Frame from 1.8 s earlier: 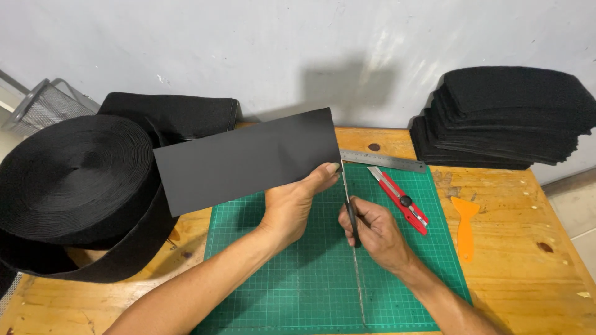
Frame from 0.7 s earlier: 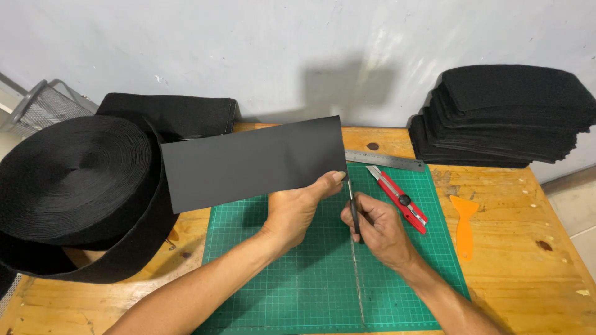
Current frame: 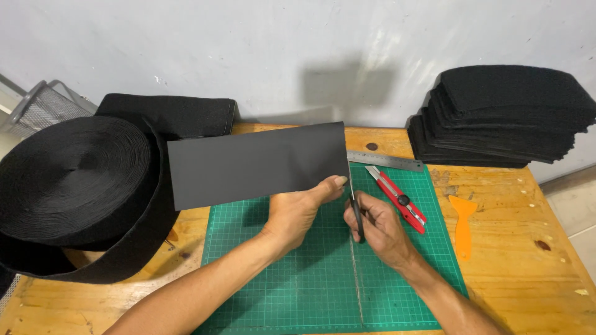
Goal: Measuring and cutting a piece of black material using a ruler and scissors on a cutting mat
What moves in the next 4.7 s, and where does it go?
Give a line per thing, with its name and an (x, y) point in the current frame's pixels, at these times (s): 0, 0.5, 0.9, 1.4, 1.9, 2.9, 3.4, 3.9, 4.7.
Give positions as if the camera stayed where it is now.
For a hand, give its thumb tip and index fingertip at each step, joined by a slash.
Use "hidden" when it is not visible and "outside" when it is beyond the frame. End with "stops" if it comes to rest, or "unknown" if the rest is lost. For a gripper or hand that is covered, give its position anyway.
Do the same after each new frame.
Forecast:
black rectangular piece of material: (259, 167) (264, 167) (260, 165) (246, 163) (249, 163) (258, 167) (264, 168) (265, 169) (313, 235)
black-handled scissors: (354, 195) (356, 195) (358, 193) (346, 197) (347, 197) (352, 193) (354, 191) (358, 191) (392, 176)
left hand: (352, 182)/(339, 179) (349, 184)/(340, 182) (353, 185)/(339, 178) (348, 165)/(332, 164) (346, 167)/(336, 172) (348, 181)/(337, 178) (350, 182)/(343, 184) (353, 184)/(343, 187) (327, 172)/(336, 163)
right hand: (343, 210)/(348, 224) (344, 207)/(347, 221) (348, 206)/(352, 222) (336, 216)/(341, 230) (337, 214)/(341, 228) (340, 208)/(347, 225) (340, 207)/(348, 224) (347, 205)/(352, 221) (373, 190)/(381, 185)

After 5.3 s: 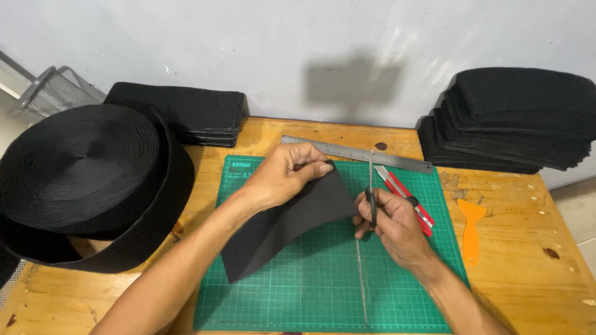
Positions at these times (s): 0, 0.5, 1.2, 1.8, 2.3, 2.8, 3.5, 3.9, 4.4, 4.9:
black-handled scissors: (371, 189) (354, 205) stops
left hand: (328, 170)/(330, 168) (325, 160)/(325, 152) (330, 167)/(325, 159) (325, 162)/(319, 153) (324, 162)/(318, 154) (326, 164)/(320, 157) (335, 174)/(330, 167) (338, 180)/(333, 172) (336, 180)/(333, 170) (335, 176)/(338, 174)
right hand: (358, 204)/(358, 208) (348, 223)/(352, 234) (347, 222)/(351, 233) (347, 223)/(354, 235) (348, 225)/(355, 235) (346, 226)/(354, 237) (349, 220)/(351, 231) (349, 220)/(357, 231) stops

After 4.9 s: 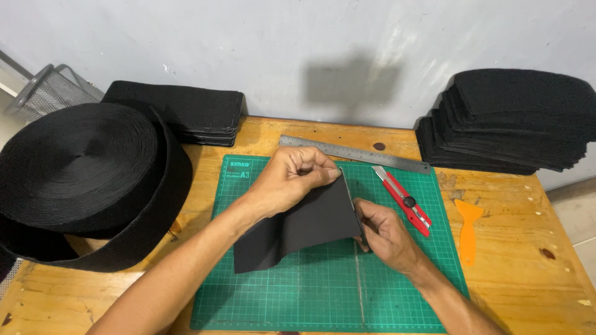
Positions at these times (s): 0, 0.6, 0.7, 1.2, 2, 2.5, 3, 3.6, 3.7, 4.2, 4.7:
black rectangular piece of material: (295, 222) (295, 223) (295, 223) (294, 222) (285, 237) stops
black-handled scissors: (353, 205) (352, 205) (351, 205) (352, 204) (346, 197) (344, 197) (348, 196) (349, 196) (349, 195) (341, 204) (341, 201)
left hand: (334, 176)/(336, 174) (331, 173)/(335, 174) (332, 174)/(337, 175) (333, 175)/(338, 174) (343, 194)/(338, 167) (314, 154)/(314, 146) (343, 177)/(338, 181) (324, 163)/(328, 164) (338, 171)/(340, 169) (337, 198)/(338, 193) (327, 181)/(332, 180)
right hand: (347, 220)/(354, 233) (349, 220)/(356, 236) (346, 221)/(354, 235) (351, 221)/(356, 234) (349, 223)/(369, 193) (349, 222)/(370, 194) (357, 211)/(379, 196) (359, 207)/(380, 196) (359, 210)/(381, 197) (346, 227)/(368, 199) (347, 226)/(368, 199)

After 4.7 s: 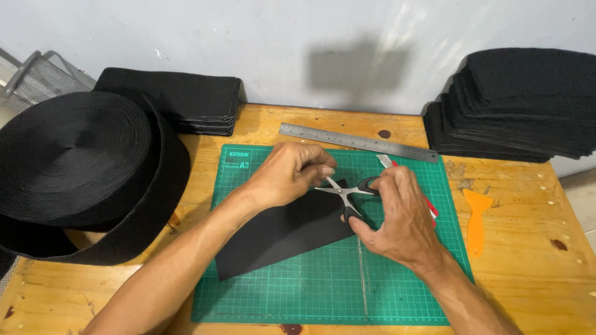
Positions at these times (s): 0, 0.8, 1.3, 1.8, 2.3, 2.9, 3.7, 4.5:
black-handled scissors: (344, 192) (353, 189) (354, 186) (352, 190) (351, 191) (350, 192) (353, 188) (377, 178)
left hand: (329, 171)/(334, 170) (342, 195)/(335, 165) (334, 184)/(326, 164) (333, 183)/(339, 167) (331, 183)/(339, 171) (332, 177)/(339, 167) (341, 190)/(336, 162) (339, 171)/(333, 159)
right hand: (350, 218)/(372, 189) (356, 212)/(381, 186) (357, 208)/(384, 183) (354, 213)/(382, 189) (353, 212)/(381, 190) (353, 217)/(379, 189) (357, 212)/(382, 186) (379, 193)/(412, 173)

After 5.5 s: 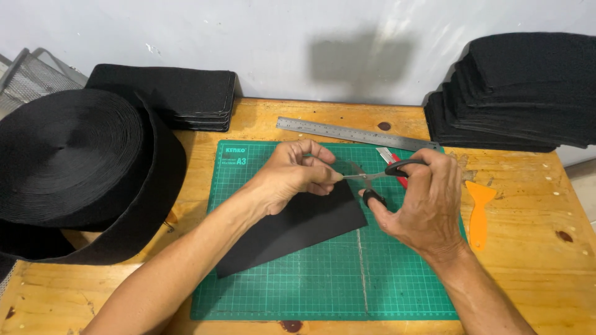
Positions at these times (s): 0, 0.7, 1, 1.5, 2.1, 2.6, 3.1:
black-handled scissors: (368, 177) (377, 180) (374, 185) (364, 194) (359, 198) (385, 172) (382, 174)
left hand: (334, 178)/(332, 163) (348, 172)/(347, 141) (355, 186)/(352, 149) (346, 179)/(347, 144) (348, 188)/(347, 158) (331, 163)/(325, 150) (331, 208)/(334, 167)
right hand: (367, 186)/(404, 174) (414, 182)/(380, 228) (420, 187)/(380, 239) (405, 189)/(375, 246) (397, 197)/(375, 252) (433, 172)/(377, 224) (358, 194)/(381, 171)

